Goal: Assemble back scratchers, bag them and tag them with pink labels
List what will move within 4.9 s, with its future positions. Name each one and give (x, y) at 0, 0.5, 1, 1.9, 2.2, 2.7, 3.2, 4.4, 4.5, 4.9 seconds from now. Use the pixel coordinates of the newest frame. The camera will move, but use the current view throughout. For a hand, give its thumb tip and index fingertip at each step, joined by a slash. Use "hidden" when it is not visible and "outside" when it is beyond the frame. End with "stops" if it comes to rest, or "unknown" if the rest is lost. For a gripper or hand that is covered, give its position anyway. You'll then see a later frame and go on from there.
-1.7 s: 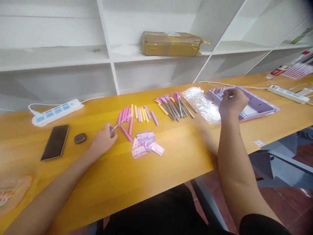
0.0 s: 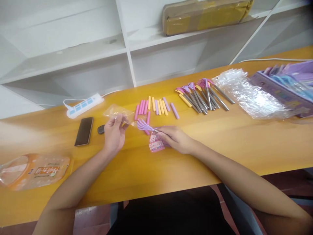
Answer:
purple back scratcher with handle: (156, 131) (156, 133) (156, 135) (135, 122) (132, 120) (130, 120) (132, 122) (140, 123) (141, 123) (139, 122)
clear plastic bag: (119, 116) (131, 120) (137, 125) (125, 117) (123, 112) (122, 112) (128, 117) (138, 118) (138, 118) (135, 117)
left hand: (122, 114)/(122, 119) (135, 122)/(134, 124) (148, 134)/(146, 131) (141, 125)/(137, 126) (133, 120)/(131, 121) (141, 125)/(138, 125) (148, 134)/(146, 133) (151, 144)/(151, 134) (153, 147)/(152, 132) (153, 142)/(150, 132)
right hand: (158, 133)/(154, 138) (157, 135)/(153, 136) (157, 137)/(152, 122) (156, 136)/(150, 133) (157, 133)/(158, 138) (156, 137)/(155, 137) (154, 140)/(150, 132) (154, 140)/(153, 139) (155, 140)/(153, 138) (154, 137)/(153, 124)

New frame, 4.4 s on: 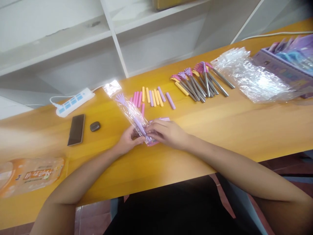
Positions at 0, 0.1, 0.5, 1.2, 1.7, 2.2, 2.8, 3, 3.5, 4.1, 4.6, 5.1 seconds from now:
purple back scratcher with handle: (133, 117) (134, 118) (131, 117) (131, 114) (134, 116) (135, 118) (137, 149) (142, 155) (150, 170) (151, 171) stops
clear plastic bag: (129, 112) (130, 113) (127, 112) (128, 108) (132, 112) (132, 112) (138, 149) (144, 156) (151, 169) (152, 169) stops
pink and purple label card: hidden hidden hidden hidden hidden hidden hidden hidden (155, 122) (154, 120) (149, 120) (148, 122)
left hand: (145, 139)/(145, 128) (147, 142)/(146, 127) (147, 137)/(144, 126) (146, 139)/(146, 126) (145, 137)/(144, 126) (144, 141)/(145, 130) (127, 115)/(124, 112) (133, 121)/(125, 114) (139, 127)/(135, 125) (137, 126)/(133, 126) (138, 129)/(144, 123) (134, 128)/(143, 122)
right hand: (148, 135)/(147, 133) (148, 135)/(147, 133) (148, 132)/(146, 118) (146, 136)/(154, 137) (147, 134)/(151, 137) (149, 141)/(150, 143) (149, 150)/(155, 152) (157, 122)/(158, 119) (156, 124)/(155, 118) (156, 119)/(157, 119) (153, 120)/(157, 120) (152, 122)/(153, 120)

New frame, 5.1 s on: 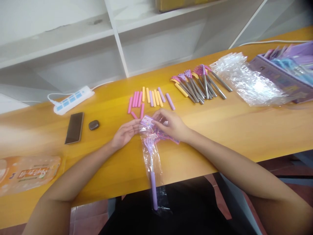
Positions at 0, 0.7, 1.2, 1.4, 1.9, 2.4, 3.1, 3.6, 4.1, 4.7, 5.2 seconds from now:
pink and purple label card: (148, 121) (147, 129) (147, 132) (146, 132) (147, 133) (147, 133) (147, 134) (147, 134) (146, 132) (147, 133) (147, 135)
left hand: (134, 127)/(143, 121) (137, 128)/(147, 121) (137, 128)/(147, 120) (137, 128)/(147, 121) (137, 129)/(148, 122) (145, 138)/(147, 119) (147, 140)/(150, 131) (146, 135)/(150, 130) (146, 137)/(148, 133) (146, 138)/(147, 134) (146, 140)/(148, 133)
right hand: (153, 121)/(153, 120) (154, 125)/(148, 125) (154, 129)/(147, 129) (154, 130)/(146, 128) (151, 127)/(150, 124) (150, 125)/(153, 125) (151, 132)/(150, 134) (151, 134)/(155, 138) (147, 136)/(147, 129) (148, 138)/(143, 128) (151, 141)/(142, 129)

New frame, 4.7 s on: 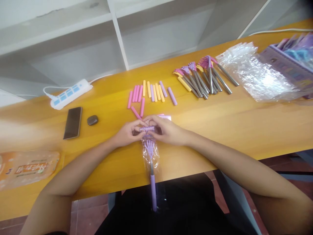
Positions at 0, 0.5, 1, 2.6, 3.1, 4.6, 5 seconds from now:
purple back scratcher with handle: (152, 173) (152, 173) (151, 174) outside (312, 51) stops
clear plastic bag: (153, 170) (153, 170) (151, 171) outside (309, 50) stops
pink and purple label card: (148, 129) (148, 131) (145, 131) (312, 31) (288, 32) stops
telescopic metal rod with purple claw: hidden hidden hidden hidden hidden (177, 100) (167, 96)
left hand: (146, 134)/(147, 130) (146, 136)/(148, 129) (145, 134)/(144, 132) (144, 133)/(147, 134) (145, 135)/(146, 136) (146, 136)/(146, 138) (140, 127)/(145, 127)
right hand: (148, 134)/(143, 124) (151, 137)/(142, 125) (149, 176)/(153, 167) outside unknown

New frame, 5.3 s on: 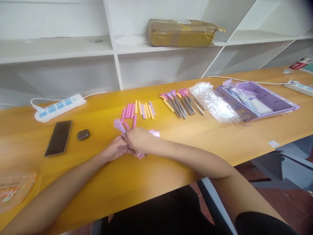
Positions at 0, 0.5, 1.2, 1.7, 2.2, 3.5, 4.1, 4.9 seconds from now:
telescopic metal rod with purple claw: (127, 137) (140, 118) (159, 120) (160, 118) (161, 120) (141, 130) (139, 138) (138, 141)
purple handle grip: (125, 138) (126, 135) (137, 137) (137, 138) (137, 139) (115, 137) (119, 142) (121, 144)
left hand: (130, 142)/(133, 143) (133, 138)/(133, 137) (136, 139)/(141, 139) (137, 140)/(141, 142) (136, 141)/(138, 146) (120, 135)/(116, 139) (120, 140)/(119, 143) (121, 142)/(121, 145)
right hand: (124, 138)/(128, 138) (134, 107)/(139, 120) (164, 107)/(158, 118) (164, 107)/(158, 118) (163, 111)/(156, 121) (150, 131)/(155, 130) (140, 140)/(149, 140) (140, 143)/(143, 142)

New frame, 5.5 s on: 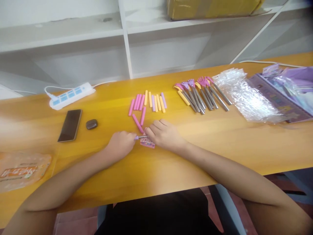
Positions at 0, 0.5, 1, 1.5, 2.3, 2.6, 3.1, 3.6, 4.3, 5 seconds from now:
telescopic metal rod with purple claw: (146, 136) (149, 116) (177, 113) (190, 115) (128, 114) (127, 117) (132, 114) (178, 107) (204, 105) (127, 116)
purple handle grip: (129, 139) (109, 120) (102, 115) (115, 122) stops
left hand: (131, 138)/(131, 143) (111, 119)/(110, 123) (105, 114)/(104, 117) (118, 121)/(118, 124) (118, 119)/(118, 123) (118, 119)/(118, 124) (118, 120)/(118, 122) (118, 120)/(118, 123) (120, 120)/(121, 123) (118, 118)/(117, 123)
right hand: (148, 130)/(151, 135) (179, 110)/(177, 115) (243, 106)/(242, 112) (247, 103)/(258, 111) (141, 107)/(140, 111) (132, 112)/(133, 115) (141, 108)/(142, 111) (237, 88)/(239, 97) (275, 84)/(287, 94) (134, 109)/(133, 114)

